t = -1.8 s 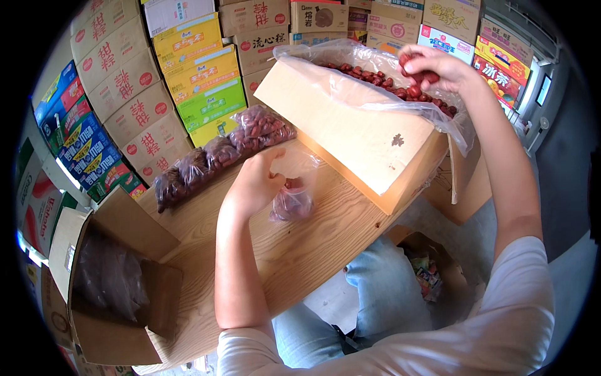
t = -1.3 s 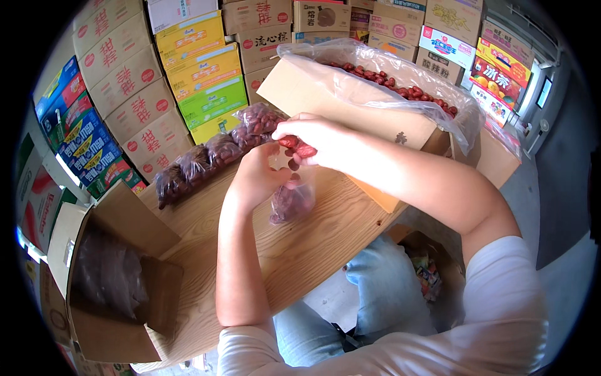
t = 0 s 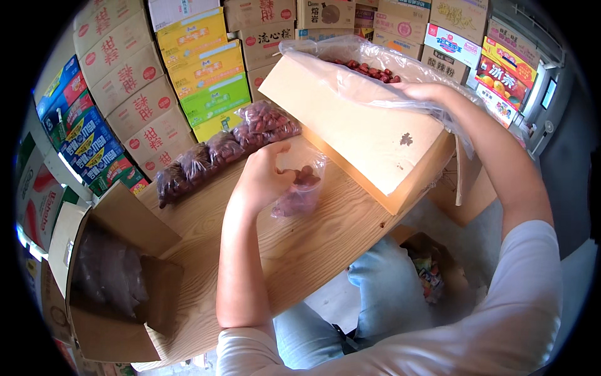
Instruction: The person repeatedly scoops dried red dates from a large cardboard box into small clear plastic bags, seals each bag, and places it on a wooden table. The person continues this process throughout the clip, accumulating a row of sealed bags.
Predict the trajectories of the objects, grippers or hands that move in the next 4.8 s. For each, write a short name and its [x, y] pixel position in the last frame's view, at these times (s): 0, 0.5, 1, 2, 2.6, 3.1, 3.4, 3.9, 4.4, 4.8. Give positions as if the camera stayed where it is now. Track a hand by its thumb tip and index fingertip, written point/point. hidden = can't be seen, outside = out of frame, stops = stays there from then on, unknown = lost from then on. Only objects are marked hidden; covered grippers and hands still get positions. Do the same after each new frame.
clear zip bag of red dates: [300, 189] [296, 191] [298, 192] [299, 195] [299, 198] [297, 200] [298, 198] [297, 194] [288, 202] [288, 198]
handful of dried red dates: hidden hidden hidden [395, 76] [317, 112] [300, 153] hidden hidden hidden hidden
left hand: [286, 175]/[286, 148] [284, 175]/[284, 150] [288, 178]/[287, 152] [280, 179]/[281, 152] [284, 183]/[282, 155] [291, 182]/[290, 155] [287, 181]/[286, 152] [273, 174]/[280, 147] [255, 182]/[265, 144] [259, 181]/[247, 154]
right hand: [388, 95]/[378, 92] [385, 98]/[376, 97] [381, 96]/[372, 98] [388, 71]/[390, 78] [316, 77]/[308, 90] [297, 126]/[298, 127] [323, 82]/[318, 90] [411, 34]/[409, 23] [314, 171]/[311, 168] [308, 163]/[306, 165]

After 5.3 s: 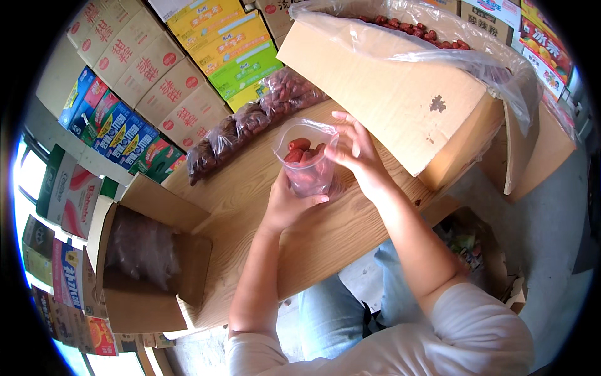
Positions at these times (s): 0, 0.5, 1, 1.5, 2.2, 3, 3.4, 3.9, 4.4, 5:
clear zip bag of red dates: [308, 164] [298, 162] [281, 163] [281, 161] [303, 174] [297, 181] [296, 185] [290, 190] [297, 192] [303, 195]
left hand: [327, 199]/[303, 157] [316, 196]/[299, 166] [302, 188]/[285, 162] [310, 192]/[289, 160] [324, 212]/[297, 159] [311, 191]/[296, 170] [310, 206]/[276, 154] [303, 212]/[260, 152] [309, 204]/[278, 159] [306, 195]/[291, 170]
right hand: [323, 150]/[331, 120] [314, 212]/[307, 169] [314, 205]/[313, 178] [319, 195]/[319, 177] [315, 196]/[312, 162] [320, 150]/[323, 148] [312, 149]/[315, 148] [314, 150]/[315, 149] [320, 150]/[320, 151] [326, 162]/[326, 156]

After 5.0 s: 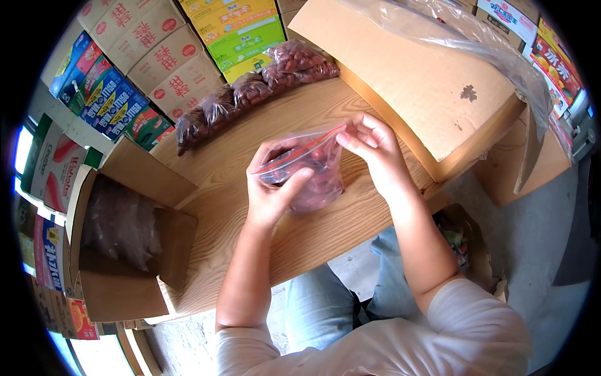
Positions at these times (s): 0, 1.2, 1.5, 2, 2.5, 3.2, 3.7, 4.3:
left hand: [313, 171]/[297, 143] [300, 161]/[297, 147] [300, 161]/[298, 148] [304, 164]/[302, 151] [264, 154]/[260, 154] [276, 154]/[272, 154] [288, 155]/[285, 155] [277, 156]/[274, 157]
right hand: [337, 137]/[338, 131] [345, 134]/[342, 128] [334, 142]/[336, 139] [329, 147]/[331, 143] [334, 135]/[334, 137] [331, 135]/[332, 136] stops

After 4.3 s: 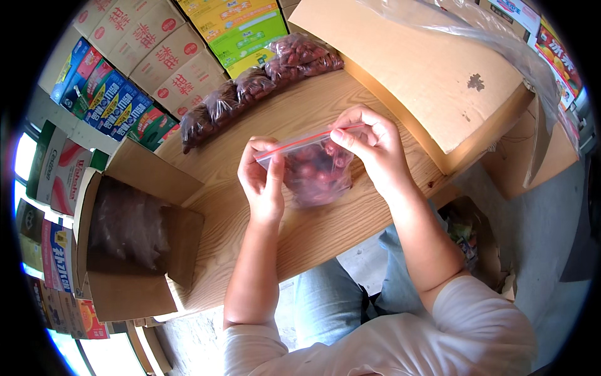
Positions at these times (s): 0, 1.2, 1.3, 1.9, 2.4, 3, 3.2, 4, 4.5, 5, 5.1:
clear zip bag of red dates: [316, 168] [310, 177] [310, 176] [310, 179] [312, 176] [314, 172] [312, 169] [309, 170] [306, 170] [309, 159] [307, 156]
left hand: [280, 151]/[278, 152] [286, 159]/[280, 158] [287, 159]/[281, 158] [295, 158]/[291, 157] [304, 159]/[299, 159] [293, 153]/[290, 156] [289, 150]/[285, 151] [273, 146]/[263, 156] [269, 144]/[260, 161] [303, 165]/[285, 132] [316, 169]/[300, 135]
right hand: [333, 133]/[336, 133] [309, 151]/[316, 144] [307, 150]/[316, 145] [307, 148]/[317, 144] [322, 147]/[333, 143] [332, 140]/[340, 135] [345, 134]/[352, 133] [309, 138]/[316, 131] [300, 140]/[312, 139] [336, 125]/[342, 117] [330, 130]/[334, 108]

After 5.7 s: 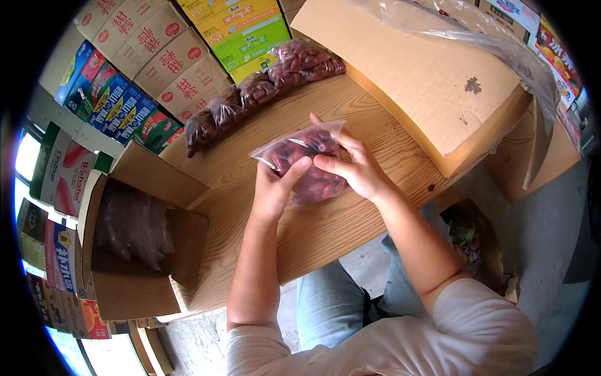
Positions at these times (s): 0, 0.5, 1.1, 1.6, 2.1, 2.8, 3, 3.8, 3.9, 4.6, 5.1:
clear zip bag of red dates: [307, 163] [310, 163] [299, 146] [282, 140] [255, 68] [256, 73] [261, 68] stops
empty clear zip bag: hidden hidden hidden hidden hidden hidden hidden [153, 237] [160, 203] [310, 145] [316, 146]
left hand: [307, 158]/[296, 134] [310, 162]/[299, 139] [249, 149]/[242, 137] [249, 152]/[244, 138] [263, 153]/[258, 142] [269, 150]/[267, 140] [272, 145]/[273, 137] [272, 139]/[279, 132] [275, 142]/[279, 133] [307, 160]/[303, 144] [309, 161]/[306, 149]
right hand: [315, 156]/[311, 123] [324, 156]/[322, 122] [318, 175]/[309, 122] [294, 148]/[269, 142] [272, 80]/[250, 73] [270, 77]/[247, 68] [204, 97]/[186, 90] [166, 178]/[164, 174] [195, 144]/[192, 137] [348, 138]/[344, 126] [344, 143]/[347, 141]

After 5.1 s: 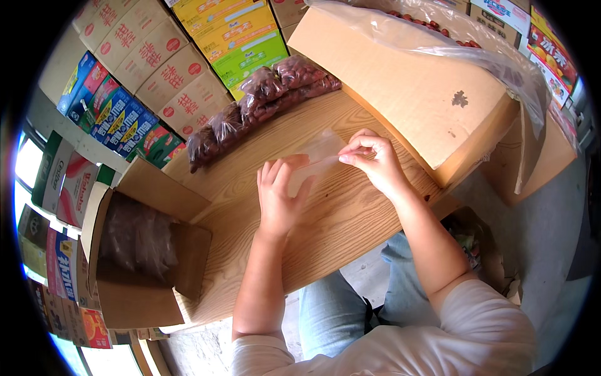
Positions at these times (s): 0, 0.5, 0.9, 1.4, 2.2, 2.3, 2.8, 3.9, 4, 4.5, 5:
left hand: [308, 177]/[304, 165] [306, 174]/[305, 166] [295, 171]/[302, 162] [278, 174]/[286, 159] [282, 184]/[290, 164] [284, 184]/[293, 164] [288, 180]/[295, 161] [289, 181]/[297, 162] [289, 182]/[296, 163] [289, 183]/[297, 164] [290, 177]/[300, 158]
right hand: [341, 158]/[344, 157] [340, 162]/[345, 155] [330, 164]/[327, 155] [416, 269]/[413, 232] [400, 39]/[404, 33] [398, 41]/[401, 37] [406, 49]/[410, 47] [413, 51]/[417, 53] [413, 51]/[419, 52] [428, 53]/[442, 44] [478, 75]/[455, 60]

